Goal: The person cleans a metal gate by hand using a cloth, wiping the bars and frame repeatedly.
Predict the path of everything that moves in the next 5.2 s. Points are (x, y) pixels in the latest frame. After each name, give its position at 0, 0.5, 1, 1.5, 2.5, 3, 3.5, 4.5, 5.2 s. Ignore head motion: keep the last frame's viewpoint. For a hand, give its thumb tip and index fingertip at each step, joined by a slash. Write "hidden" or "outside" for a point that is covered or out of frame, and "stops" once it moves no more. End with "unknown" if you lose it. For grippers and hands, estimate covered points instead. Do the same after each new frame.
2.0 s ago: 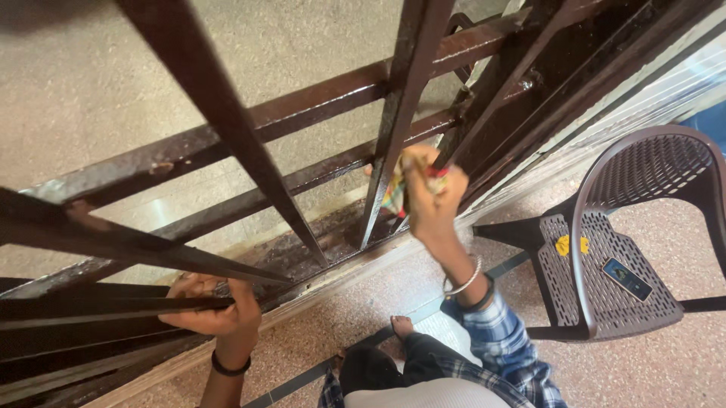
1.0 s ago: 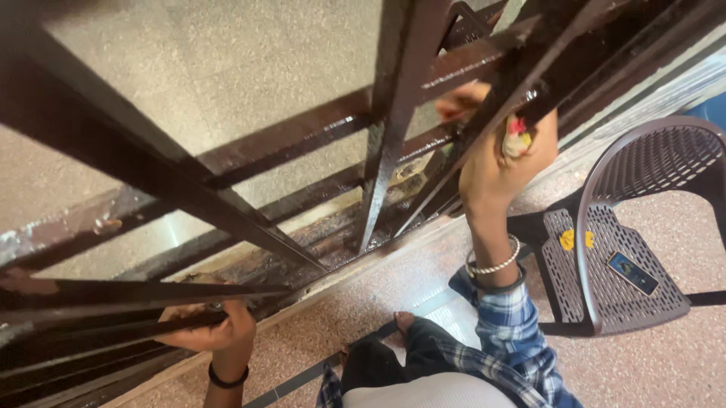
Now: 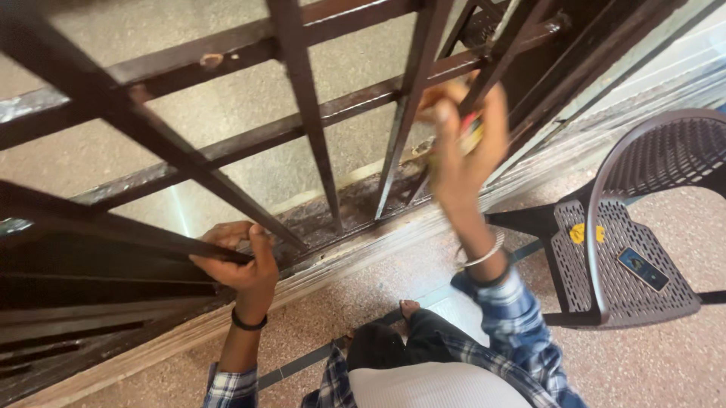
small multicolored cloth: (463, 130) (416, 178) (421, 115) (386, 201) (333, 225) (322, 287) (223, 248) (221, 323) (159, 333)
left hand: (254, 228)/(224, 231) (260, 229)/(226, 228) (270, 235)/(250, 233) (285, 234)/(260, 228) (274, 235)/(257, 233) (341, 323)/(332, 307) (265, 250)/(252, 259) (229, 316)/(213, 318) (159, 339)/(136, 350)
right hand: (440, 115)/(455, 85) (408, 165)/(431, 143) (399, 125)/(402, 131) (376, 195)/(376, 184) (336, 207)/(312, 208) (370, 316)/(348, 246) (379, 228)/(415, 214) (400, 162)/(397, 161) (432, 151)/(431, 153)

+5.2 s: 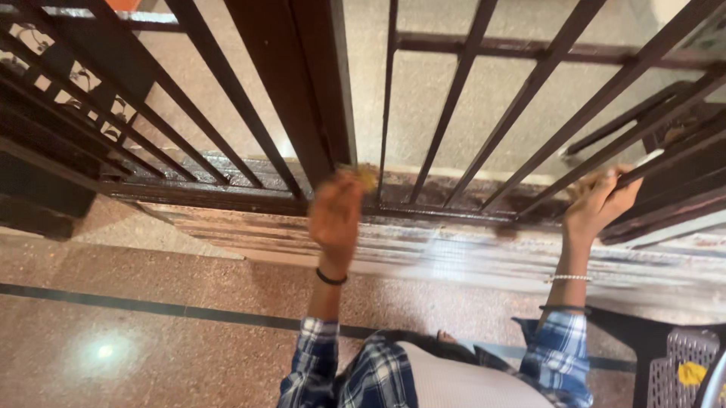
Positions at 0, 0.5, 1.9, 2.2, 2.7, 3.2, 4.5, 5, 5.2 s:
small multicolored cloth: (360, 178) (327, 178) (272, 128) (331, 183) (229, 165) (258, 167) (276, 192) (136, 84) (110, 62)
left hand: (356, 183)/(343, 180) (330, 180)/(316, 179) (278, 137)/(262, 138) (338, 184)/(333, 179) (228, 161)/(219, 158) (258, 161)/(260, 159) (279, 185)/(275, 182) (149, 62)/(146, 53) (132, 19)/(154, 52)
right hand: (612, 171)/(610, 173) (618, 191)/(615, 192) (597, 185)/(596, 187) (588, 189)/(587, 194) (603, 183)/(599, 185) (559, 220)/(617, 222) (271, 186)/(296, 156) (299, 162)/(301, 172) (298, 158)/(299, 167)

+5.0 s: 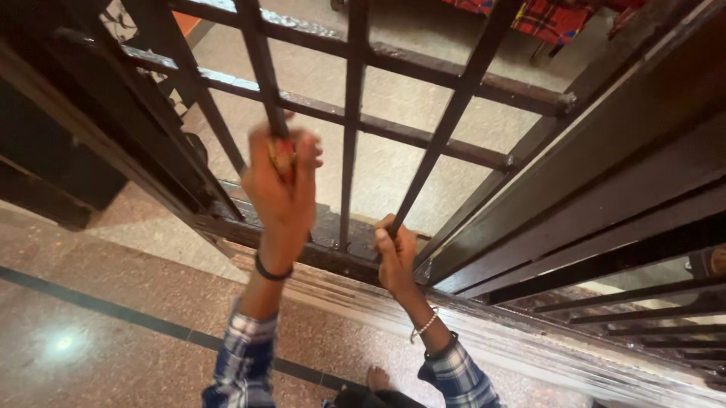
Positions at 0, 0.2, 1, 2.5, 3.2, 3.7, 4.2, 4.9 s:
small multicolored cloth: (281, 154) (267, 133) (283, 234) (282, 197) (195, 220) (246, 190) (245, 187) (245, 182)
left hand: (303, 140)/(295, 125) (302, 101)/(305, 127) (286, 221)/(293, 205) (302, 188)/(296, 205) (211, 210)/(183, 212) (235, 190)/(230, 179) (239, 191)/(226, 176) (249, 186)/(246, 169)
right hand: (381, 231)/(378, 239) (381, 227)/(376, 233) (403, 217)/(400, 223) (408, 228)/(403, 234) (410, 232)/(406, 238) (407, 234)/(404, 240) stops

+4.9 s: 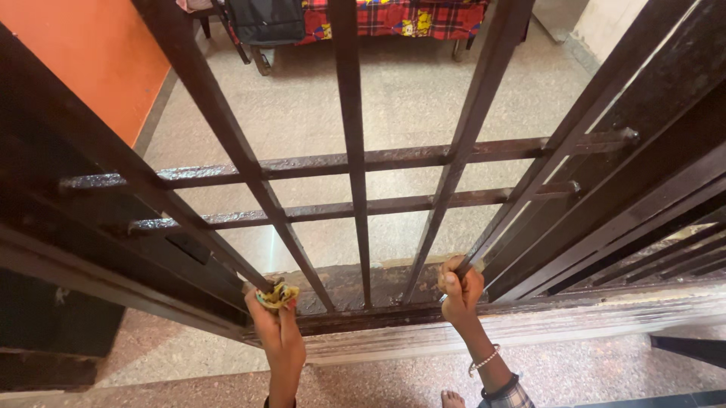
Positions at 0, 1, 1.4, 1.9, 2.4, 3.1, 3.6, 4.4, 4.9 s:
small multicolored cloth: (278, 296) (220, 257) (213, 271) (214, 266) (217, 267) (214, 268) (216, 269) (229, 287) (266, 319)
left hand: (284, 298)/(272, 282) (237, 236)/(244, 237) (215, 263)/(238, 245) (232, 241)/(243, 244) (236, 240)/(244, 244) (235, 243)/(242, 246) (235, 243)/(243, 248) (247, 268)/(258, 273) (279, 301)/(283, 309)

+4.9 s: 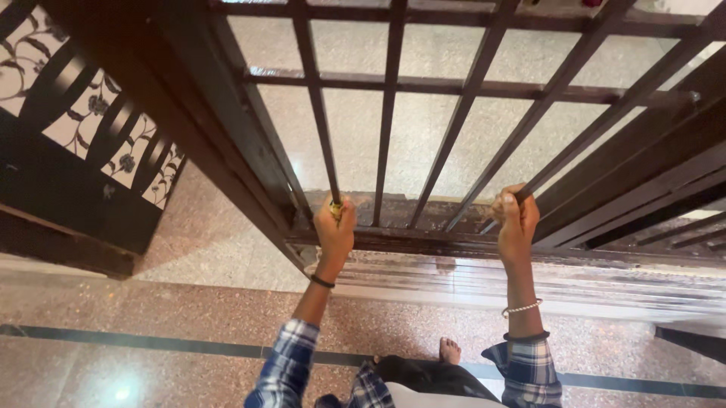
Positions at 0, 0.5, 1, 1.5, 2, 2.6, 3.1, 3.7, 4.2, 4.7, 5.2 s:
small multicolored cloth: (336, 210) (332, 156) (338, 224) (262, 185) (268, 120) (316, 208) (335, 212) (328, 196) (382, 215) (374, 140) (376, 190)
left hand: (351, 195)/(351, 205) (352, 144)/(356, 161) (347, 219)/(344, 213) (279, 181)/(238, 168) (280, 108)/(264, 94) (323, 211)/(310, 201) (331, 214)/(319, 194) (343, 192)/(322, 188) (386, 216)/(361, 199) (388, 137)/(358, 119) (388, 191)/(358, 177)
right hand: (508, 195)/(503, 201) (506, 200)/(511, 203) (507, 202)/(511, 204) (510, 206)/(514, 208) (511, 201)/(516, 205) (508, 197)/(512, 201) (499, 202)/(506, 203) (496, 216)/(502, 204) (496, 205)/(505, 196) (486, 204)/(497, 198) (467, 207)/(475, 182)

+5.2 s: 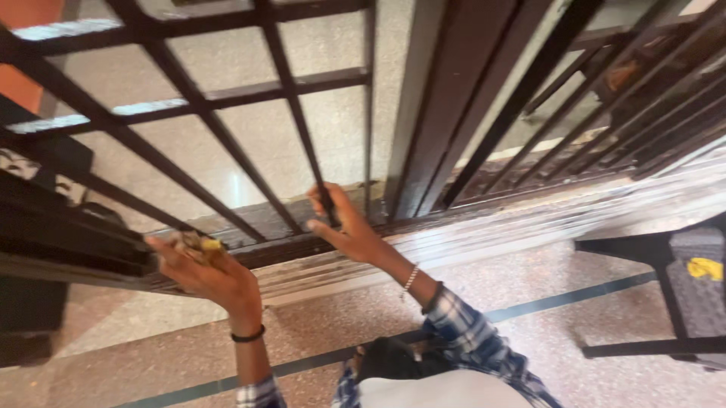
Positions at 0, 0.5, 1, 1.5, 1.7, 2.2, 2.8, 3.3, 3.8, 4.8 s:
small multicolored cloth: (197, 244) (120, 182) (193, 224) (219, 210) (150, 178) (192, 204) (250, 238) (254, 244) (256, 250) (280, 221)
left hand: (208, 242)/(173, 236) (85, 176)/(113, 170) (198, 217)/(194, 212) (223, 217)/(193, 203) (157, 186)/(117, 168) (187, 194)/(191, 190) (255, 230)/(247, 229) (261, 238)/(245, 237) (261, 244)/(240, 234) (288, 233)/(278, 233)
right hand: (307, 224)/(309, 195) (324, 266)/(308, 244) (386, 198)/(387, 185) (418, 187)/(460, 164) (420, 191)/(476, 160) (419, 192)/(450, 168) (419, 195)/(450, 173) (420, 196)/(452, 173) (422, 197)/(453, 175) (426, 198)/(459, 174)

